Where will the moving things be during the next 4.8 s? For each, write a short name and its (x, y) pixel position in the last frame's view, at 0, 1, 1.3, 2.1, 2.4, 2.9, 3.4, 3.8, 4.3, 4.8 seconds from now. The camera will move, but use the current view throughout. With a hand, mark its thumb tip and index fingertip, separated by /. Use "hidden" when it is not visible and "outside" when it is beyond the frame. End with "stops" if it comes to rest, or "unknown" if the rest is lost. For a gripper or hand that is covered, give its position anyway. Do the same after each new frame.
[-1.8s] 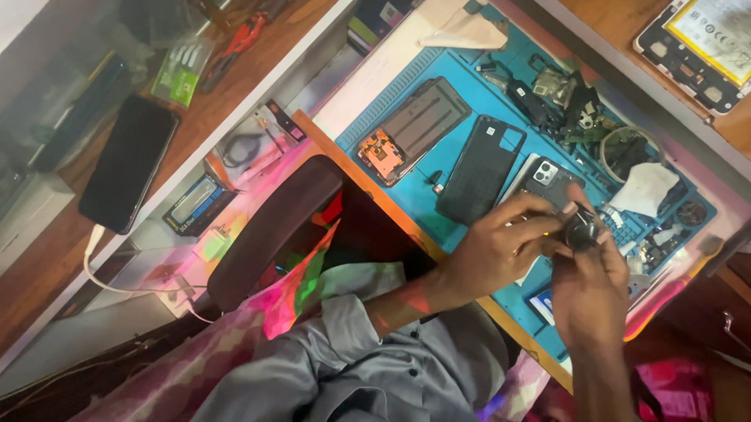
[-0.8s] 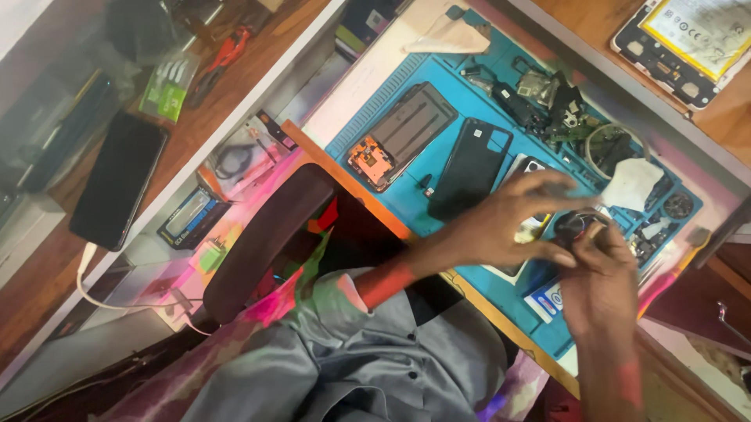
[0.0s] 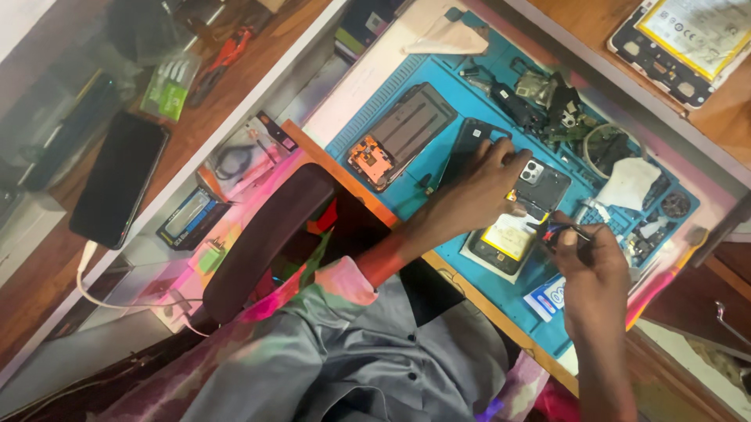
black glue tube: (564, 232) (588, 221) (595, 215) (444, 129) (452, 140) (451, 158) (449, 161) (461, 163) (458, 161) (464, 165)
backless phone with yellow-edged battery: (519, 218) (479, 185) (439, 170) (362, 151) (393, 177) (384, 178) (378, 174) stops
left hand: (527, 215)/(528, 154) (482, 189)/(500, 140) (465, 164)/(473, 112) (343, 106)/(409, 82) (381, 143)/(444, 142) (366, 137)/(445, 115) (372, 140)/(444, 117) (376, 143)/(443, 123) (380, 149)/(444, 129) (380, 153)/(447, 130)
right hand: (566, 231)/(561, 234) (596, 225)/(591, 199) (602, 220)/(589, 205) (434, 125)/(447, 103) (444, 135)/(457, 114) (450, 155)/(445, 124) (456, 163)/(447, 128) (463, 163)/(459, 126) (459, 154)/(457, 136) (465, 155)/(467, 140)

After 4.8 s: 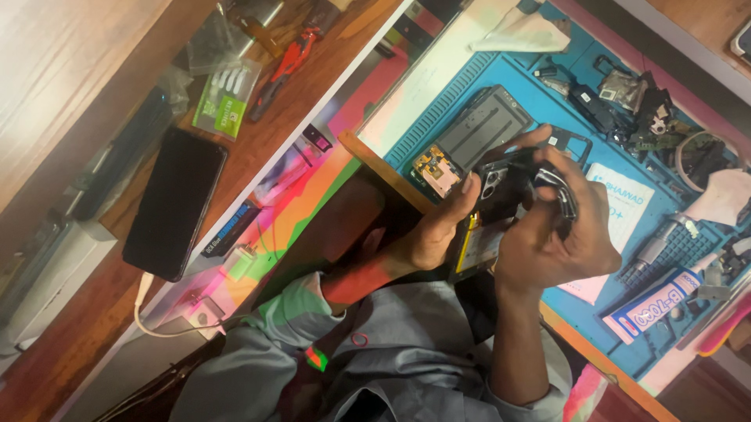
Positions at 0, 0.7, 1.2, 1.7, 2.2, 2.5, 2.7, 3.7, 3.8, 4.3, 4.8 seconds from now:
black glue tube: (554, 184) (572, 175) (555, 184) (544, 187) (546, 188) (547, 187) (553, 184) (558, 182) (562, 180) stops
left hand: (469, 175)/(532, 144) (469, 170)/(531, 159) (472, 175)/(527, 146) (466, 178)/(524, 152) (461, 177)/(526, 148) (458, 180)/(521, 154) (461, 176)/(519, 174) (457, 173)/(523, 147) (452, 178)/(517, 152) (458, 175)/(519, 157) (454, 178)/(516, 173)
right hand: (556, 174)/(558, 156) (570, 172)/(565, 143) (555, 170)/(542, 155) (548, 173)/(539, 159) (550, 179)/(551, 156) (550, 174)/(549, 158) (555, 183)/(551, 155) (562, 169)/(558, 151) (562, 180)/(555, 153) (565, 182)/(563, 151) (570, 176)/(562, 151)

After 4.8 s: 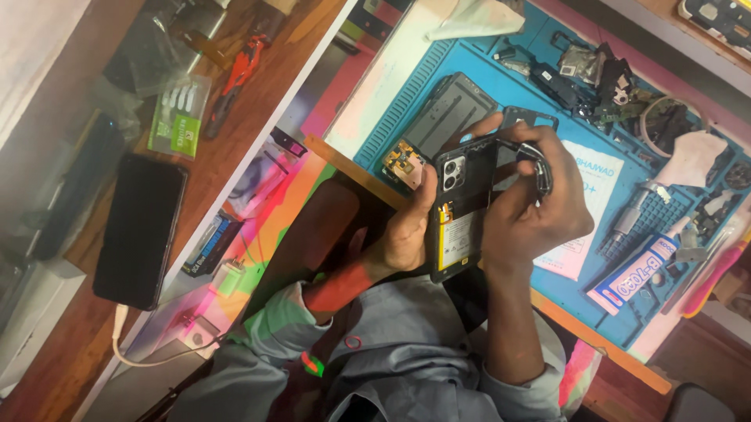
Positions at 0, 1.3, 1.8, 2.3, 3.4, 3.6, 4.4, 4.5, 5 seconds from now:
black glue tube: (535, 159) (540, 157) (542, 160) (536, 163) (588, 198) (513, 214) (470, 226) stops
backless phone with yellow-edged battery: (462, 207) (461, 206) (461, 208) (419, 177) (486, 206) (472, 192) (468, 198) stops
left hand: (428, 171)/(489, 159) (428, 160)/(489, 136) (423, 159)/(492, 134) (331, 134)/(443, 102) (483, 164)/(533, 135) (468, 151)/(508, 121) (467, 163)/(506, 139) (472, 157)/(513, 131) (477, 154)/(516, 124)
right hand: (539, 156)/(528, 132) (543, 161)/(530, 130) (542, 148)/(533, 131) (555, 165)/(534, 143) (589, 201)/(582, 171) (508, 206)/(500, 191) (478, 226)/(459, 198) (478, 226)/(459, 198) (467, 220)/(460, 202)

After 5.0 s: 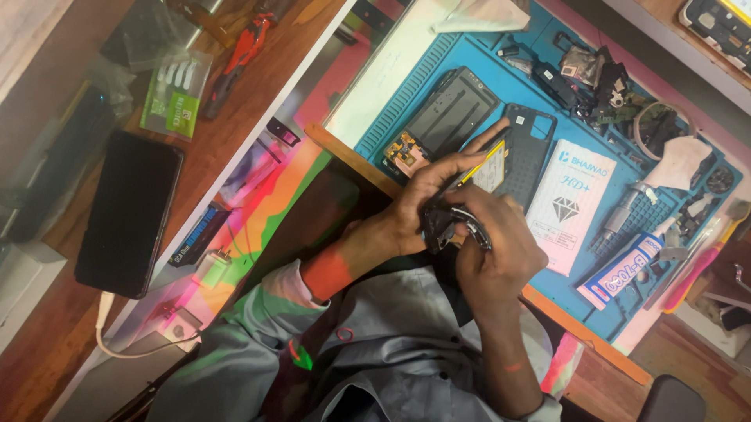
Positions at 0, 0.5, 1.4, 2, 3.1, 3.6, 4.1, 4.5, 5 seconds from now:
black glue tube: (468, 220) (471, 219) (467, 220) (478, 211) (485, 207) (487, 203) (491, 201) (489, 203) (484, 210)
left hand: (479, 148)/(517, 120) (471, 156)/(511, 129) (474, 154)/(510, 127) (477, 155)/(511, 125) (473, 153)/(504, 128) (472, 154)/(503, 129) stops
right hand: (467, 214)/(462, 195) (471, 212)/(466, 191) (465, 211)/(465, 192) (482, 215)/(472, 187) (488, 207)/(480, 180) (491, 206)/(483, 179) (501, 206)/(490, 176) (490, 198)/(486, 181) (485, 202)/(482, 186)

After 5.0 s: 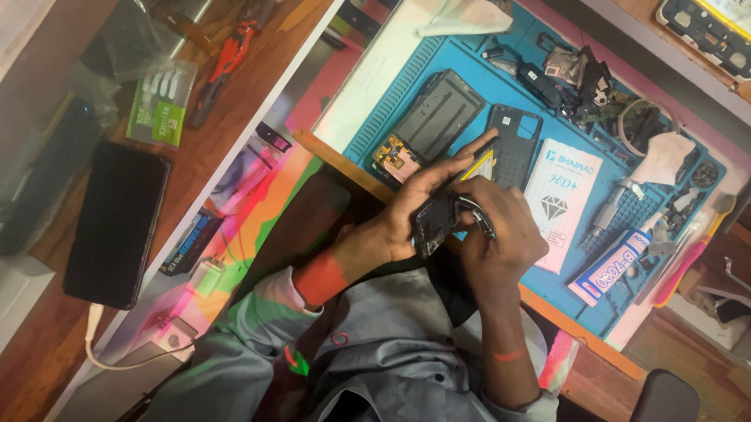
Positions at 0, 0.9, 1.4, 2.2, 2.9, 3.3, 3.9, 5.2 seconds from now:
black glue tube: (474, 211) (489, 198) (489, 198) (496, 200) (501, 199) (502, 197) (507, 193) (513, 188)
left hand: (462, 159)/(494, 134) (462, 158)/(491, 135) (462, 161)/(491, 138) (465, 161)/(500, 141) (467, 159)/(506, 142) stops
right hand: (475, 203)/(471, 187) (493, 198)/(486, 177) (489, 195)/(486, 177) (502, 200)/(494, 176) (506, 193)/(498, 173) (507, 196)/(497, 177) (515, 197)/(505, 170) (516, 187)/(512, 167)

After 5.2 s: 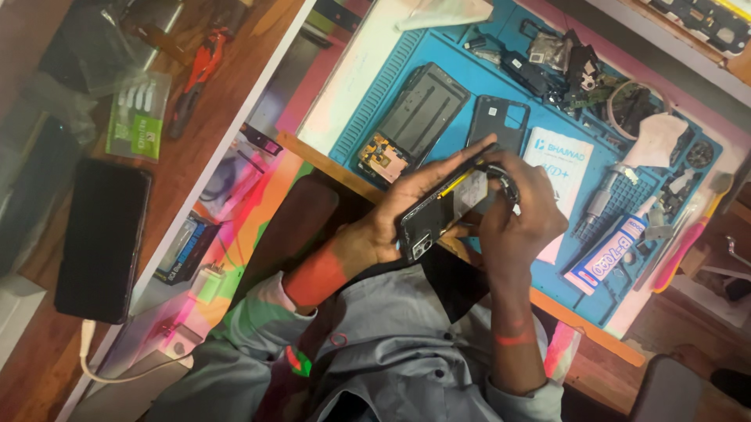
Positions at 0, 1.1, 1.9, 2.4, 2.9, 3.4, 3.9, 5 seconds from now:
black glue tube: (503, 181) (504, 176) (510, 168) (506, 174) (500, 177) (566, 167) (515, 183) (502, 184)
backless phone with yellow-edged battery: (447, 204) (446, 200) (445, 197) (443, 198) (443, 199) (445, 205) (434, 211) (433, 215)
left hand: (452, 154)/(495, 138) (455, 168)/(486, 139) (444, 150)/(491, 134) (444, 150)/(490, 135) (445, 147)/(487, 137) (446, 148)/(503, 153) (448, 154)/(493, 151) (448, 157)/(491, 156)
right hand: (507, 179)/(501, 159) (504, 172)/(498, 154) (512, 165)/(504, 147) (512, 181)/(496, 152) (500, 173)/(494, 155) (560, 161)/(558, 146) (514, 185)/(505, 156) (509, 189)/(490, 162)

